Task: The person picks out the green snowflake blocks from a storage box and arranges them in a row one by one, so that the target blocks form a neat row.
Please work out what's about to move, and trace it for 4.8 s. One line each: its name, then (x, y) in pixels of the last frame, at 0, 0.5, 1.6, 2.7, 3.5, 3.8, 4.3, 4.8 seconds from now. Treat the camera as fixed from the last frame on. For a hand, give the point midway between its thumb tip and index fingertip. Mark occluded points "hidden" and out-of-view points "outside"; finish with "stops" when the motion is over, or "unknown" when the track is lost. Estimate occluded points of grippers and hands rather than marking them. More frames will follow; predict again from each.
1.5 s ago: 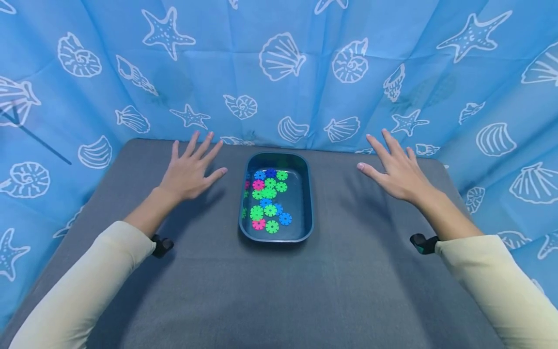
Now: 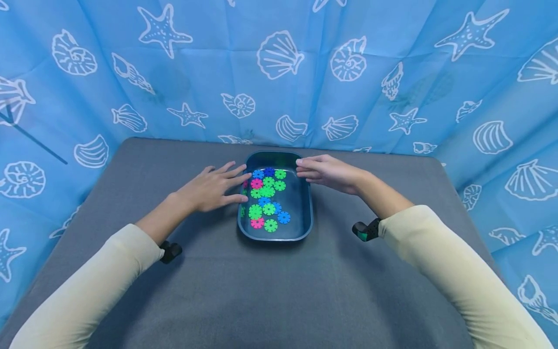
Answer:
green snowflake block: (267, 192) (267, 192) (267, 192) (253, 194) (250, 194) (247, 194) (247, 192) (252, 193)
right hand: (304, 163) (291, 169) (272, 185) (263, 189) (258, 192) (255, 194) (253, 194) (259, 192)

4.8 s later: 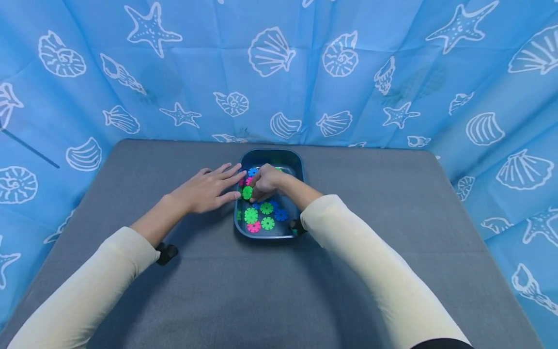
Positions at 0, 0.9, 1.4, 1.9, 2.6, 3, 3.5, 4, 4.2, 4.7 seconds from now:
green snowflake block: (248, 192) (289, 174) (317, 172) (322, 184) (318, 189) stops
right hand: (255, 191) (299, 173) (328, 173) (332, 184) (330, 188) (321, 165) (285, 170) (266, 187) (263, 190) (257, 194)

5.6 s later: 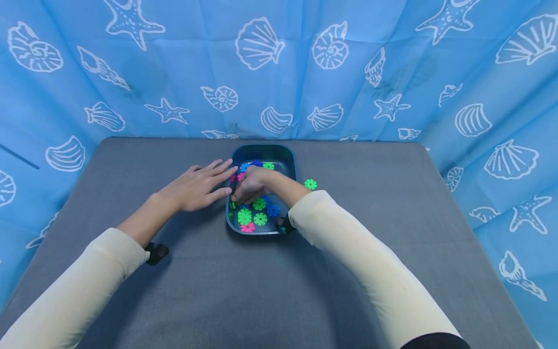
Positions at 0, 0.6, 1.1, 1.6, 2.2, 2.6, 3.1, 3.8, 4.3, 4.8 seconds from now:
green snowflake block: (233, 203) (238, 201) (246, 191) (283, 172) (320, 179) (324, 185) stops
right hand: (237, 197) (243, 196) (255, 186) (292, 169) (330, 177) (335, 181) (336, 180) (326, 163) (294, 165) (279, 173)

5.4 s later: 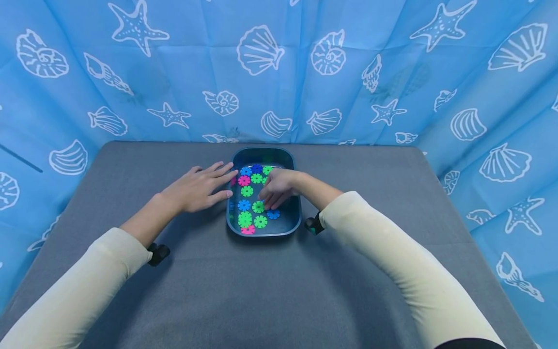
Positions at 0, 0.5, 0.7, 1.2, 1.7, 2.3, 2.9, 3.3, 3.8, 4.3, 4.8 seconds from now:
green snowflake block: (258, 207) (253, 209) (249, 211) (241, 214) (237, 217) (235, 219) (261, 203) (288, 188) (325, 183) (338, 188) (334, 190)
right hand: (264, 199) (258, 202) (255, 204) (248, 207) (243, 212) (239, 216) (270, 200) (297, 185) (335, 181) (348, 188) (347, 189)

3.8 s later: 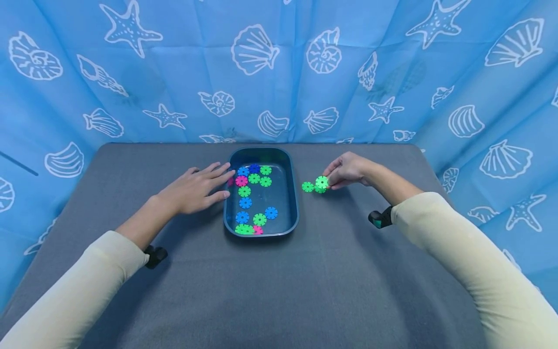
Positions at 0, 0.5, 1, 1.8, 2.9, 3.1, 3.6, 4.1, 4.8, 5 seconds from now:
green snowflake block: (322, 182) (336, 188) (332, 190) stops
green snowflake block: (259, 219) (259, 219) (259, 219) (259, 219) (259, 219) (257, 222) (250, 226) (242, 230) (246, 228) (251, 225)
right hand: (332, 180) (346, 187) (345, 188) (295, 165) (249, 210) (248, 212) (245, 219) (242, 226) (248, 223) (251, 218)

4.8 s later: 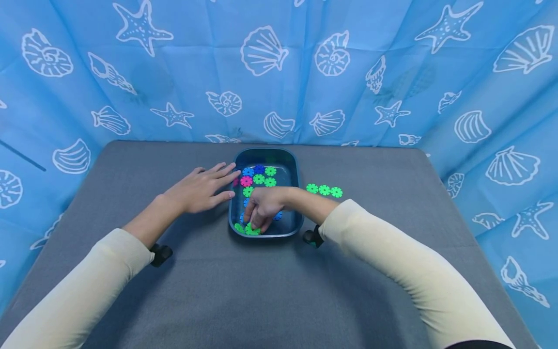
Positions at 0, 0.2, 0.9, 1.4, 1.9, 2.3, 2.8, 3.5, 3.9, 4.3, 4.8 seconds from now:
green snowflake block: (252, 229) (258, 226) (302, 196) (339, 188) (351, 194) stops
right hand: (253, 224) (257, 218) (304, 189) (345, 183) (357, 189) (356, 190) (355, 179) (295, 170) (264, 198) (251, 214) (245, 224)

